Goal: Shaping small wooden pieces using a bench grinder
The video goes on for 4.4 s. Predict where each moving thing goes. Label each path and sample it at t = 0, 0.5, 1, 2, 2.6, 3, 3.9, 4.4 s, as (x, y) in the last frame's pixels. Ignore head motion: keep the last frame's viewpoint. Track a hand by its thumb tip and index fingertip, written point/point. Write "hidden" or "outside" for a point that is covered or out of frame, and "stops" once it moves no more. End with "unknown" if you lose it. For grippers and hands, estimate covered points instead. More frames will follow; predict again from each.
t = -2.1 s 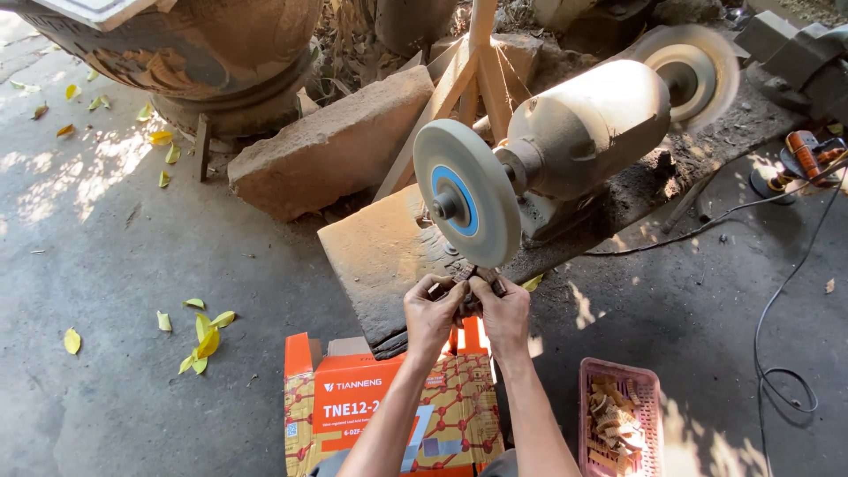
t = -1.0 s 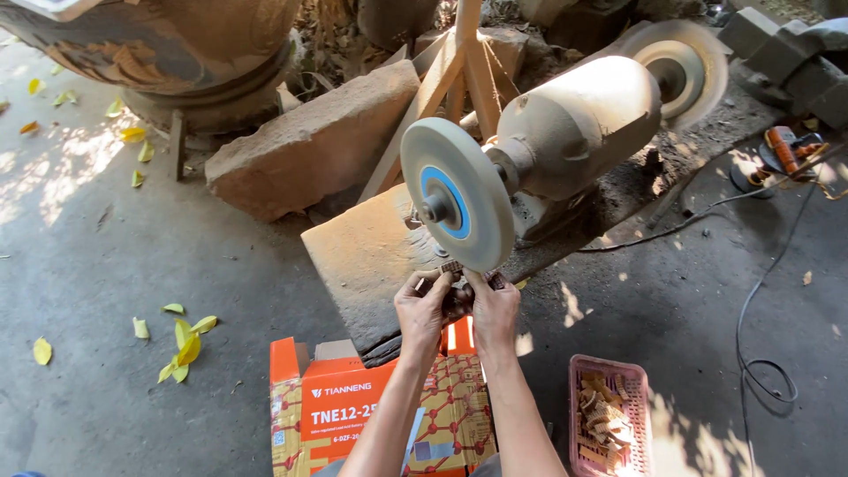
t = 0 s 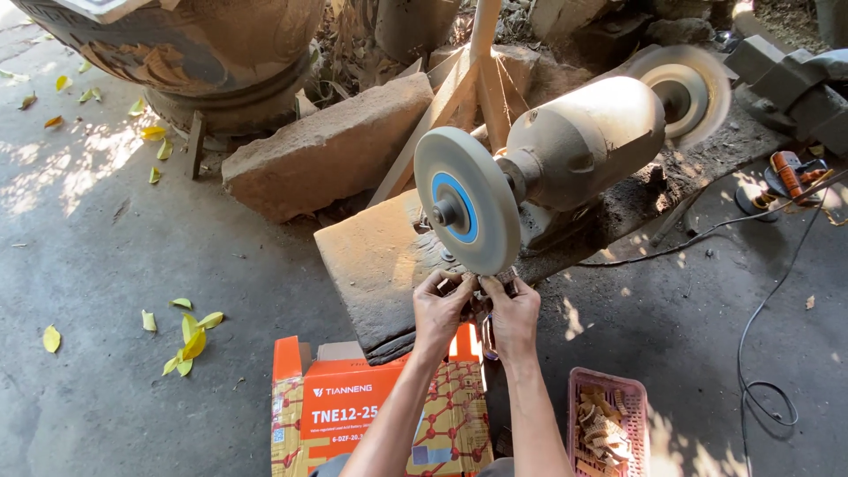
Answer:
bunch of small dark carved wooden pieces: (476, 281) (477, 279) (463, 311) (461, 296) (460, 281) (471, 276) stops
left hand: (472, 278)/(464, 282) (474, 289)/(470, 287) (420, 273)/(446, 296) (460, 284)/(456, 291) (438, 277)/(436, 274) (465, 279)/(463, 281) (467, 286)/(461, 285) (467, 287)/(457, 291)
right hand: (475, 277)/(475, 276) (484, 274)/(490, 277) (494, 277)/(496, 290) (461, 294)/(466, 311) (481, 287)/(477, 287) (477, 276)/(483, 282) (476, 278)/(480, 275) (468, 287)/(470, 287)

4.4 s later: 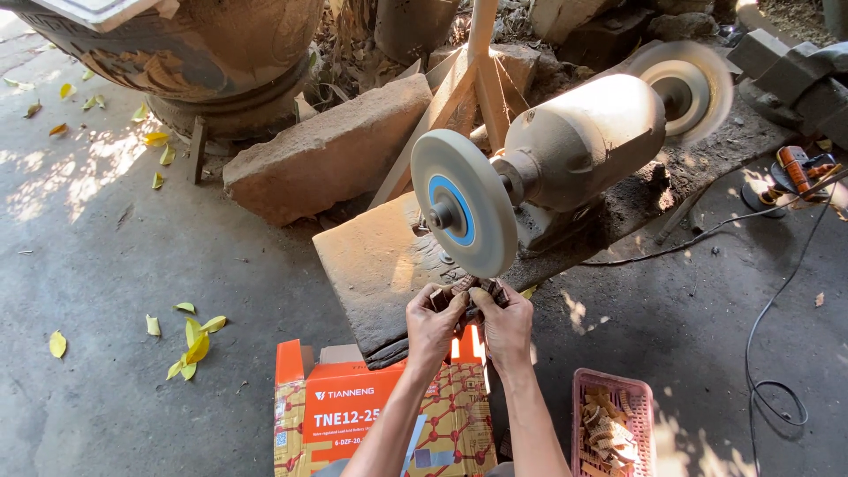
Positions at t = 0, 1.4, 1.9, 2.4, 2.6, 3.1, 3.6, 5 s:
left hand: (469, 292)/(458, 297) (451, 296)/(450, 290) (472, 283)/(469, 285) (476, 285)/(472, 287) (468, 286)/(462, 288) (471, 287)/(464, 287) (467, 291)/(458, 294) (459, 296)/(456, 312)
right hand: (469, 292)/(471, 293) (474, 301)/(479, 293) (487, 278)/(498, 277) (493, 279)/(504, 280) (484, 276)/(494, 278) (474, 281)/(480, 274) (467, 289)/(471, 281) (481, 284)/(491, 281)

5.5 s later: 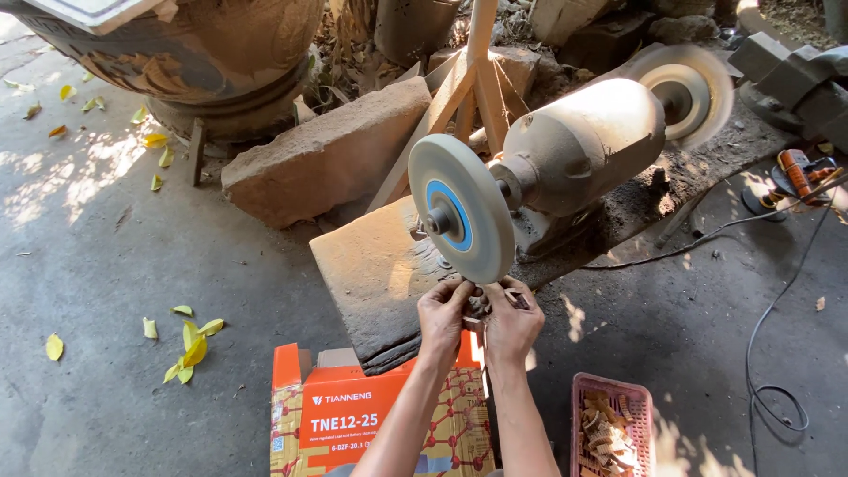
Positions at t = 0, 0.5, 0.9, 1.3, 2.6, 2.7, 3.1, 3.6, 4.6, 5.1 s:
bunch of small dark carved wooden pieces: (476, 291) (452, 281) (472, 289) (465, 289) (459, 298) (460, 297) (465, 287) (459, 284) (470, 288) (467, 289)
left hand: (470, 280)/(469, 282) (446, 290)/(444, 286) (474, 295)/(463, 292) (467, 296)/(461, 300) (456, 303)/(449, 290) (457, 302)/(453, 292) (455, 289)/(451, 292) (456, 289)/(450, 294) (465, 291)/(458, 297) (464, 293)/(456, 298)
right hand: (483, 280)/(495, 276) (457, 276)/(466, 279) (477, 287)/(482, 278) (472, 292)/(472, 285) (461, 305)/(468, 310) (462, 308)/(468, 307) (468, 299)/(476, 291) (464, 279)/(473, 283) (464, 293)/(467, 289) (462, 294)/(468, 286)

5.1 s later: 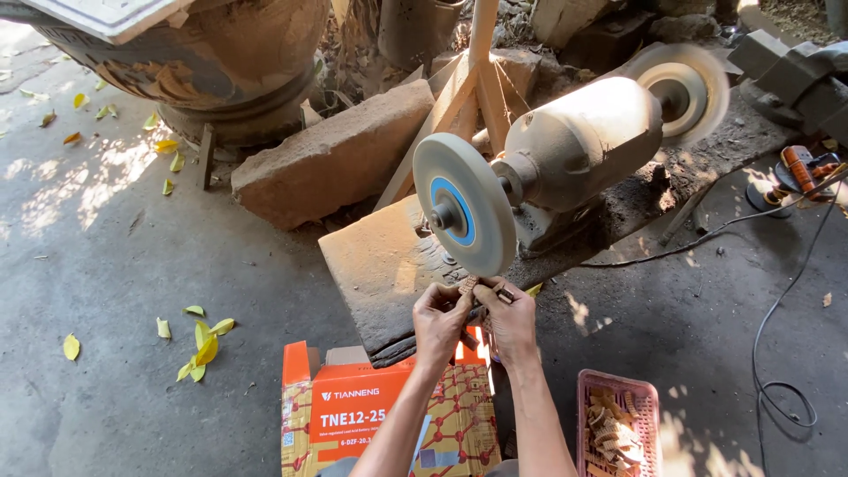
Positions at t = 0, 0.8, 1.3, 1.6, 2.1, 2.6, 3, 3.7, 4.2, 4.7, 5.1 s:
bunch of small dark carved wooden pieces: (472, 285) (451, 319) (472, 288) (491, 289) (457, 280) (482, 285) (472, 286) (467, 287) (464, 285) (472, 289) (458, 286)
left hand: (468, 289)/(461, 294) (429, 275)/(426, 278) (463, 295)/(462, 291) (485, 288)/(479, 287) (456, 288)/(450, 285) (479, 283)/(473, 285) (471, 292)/(463, 294) (464, 297)/(459, 289) (448, 293)/(444, 291) (464, 285)/(458, 288) (452, 293)/(446, 287)
right hand: (466, 289)/(472, 282) (438, 315)/(440, 315) (472, 298)/(485, 279) (495, 283)/(506, 277) (461, 279)/(469, 281) (481, 283)/(490, 268) (468, 289)/(475, 279) (463, 298)/(469, 296) (468, 296)/(479, 284) (473, 273)/(478, 277) (462, 286)/(467, 285)

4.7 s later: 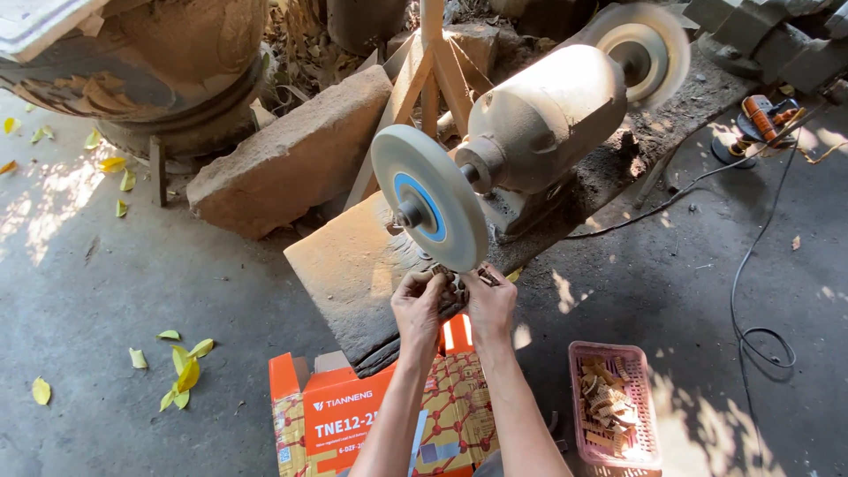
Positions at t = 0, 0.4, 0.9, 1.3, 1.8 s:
right hand: (451, 263)/(456, 266) (440, 278)/(446, 276) (442, 285)/(447, 277) (446, 283)/(450, 270) (450, 283)/(450, 269)

